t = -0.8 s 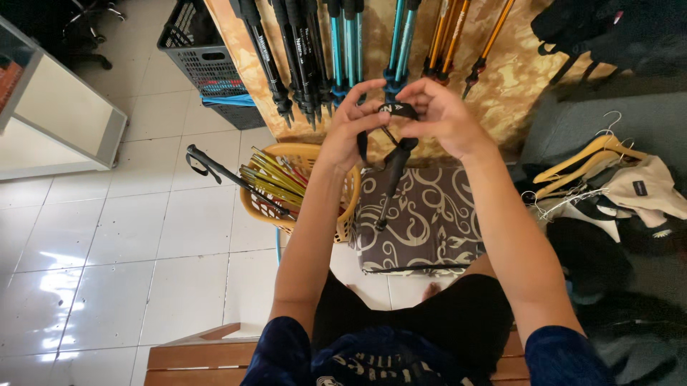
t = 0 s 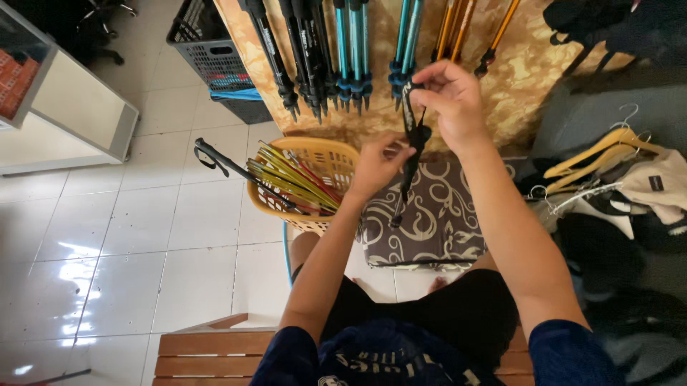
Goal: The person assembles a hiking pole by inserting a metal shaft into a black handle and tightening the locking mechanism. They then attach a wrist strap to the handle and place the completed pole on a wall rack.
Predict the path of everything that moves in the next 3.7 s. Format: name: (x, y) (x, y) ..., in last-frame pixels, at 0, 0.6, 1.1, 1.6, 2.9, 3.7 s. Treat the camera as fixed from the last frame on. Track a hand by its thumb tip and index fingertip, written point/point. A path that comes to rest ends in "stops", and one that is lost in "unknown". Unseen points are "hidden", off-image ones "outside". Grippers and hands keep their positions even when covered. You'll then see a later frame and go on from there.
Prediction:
black hiking pole with wrist strap: (413, 155) (417, 160) (418, 156) (412, 145) (362, 183) (315, 147)
left hand: (414, 149)/(411, 138) (418, 168)/(420, 161) (419, 179)/(428, 160) (413, 173)/(421, 168) (348, 145)/(344, 140) (286, 69)/(282, 51)
right hand: (411, 93)/(418, 82) (423, 90)/(428, 85) (426, 76)/(431, 72) (407, 78)/(412, 70) (347, 144)/(340, 125) (288, 72)/(289, 52)

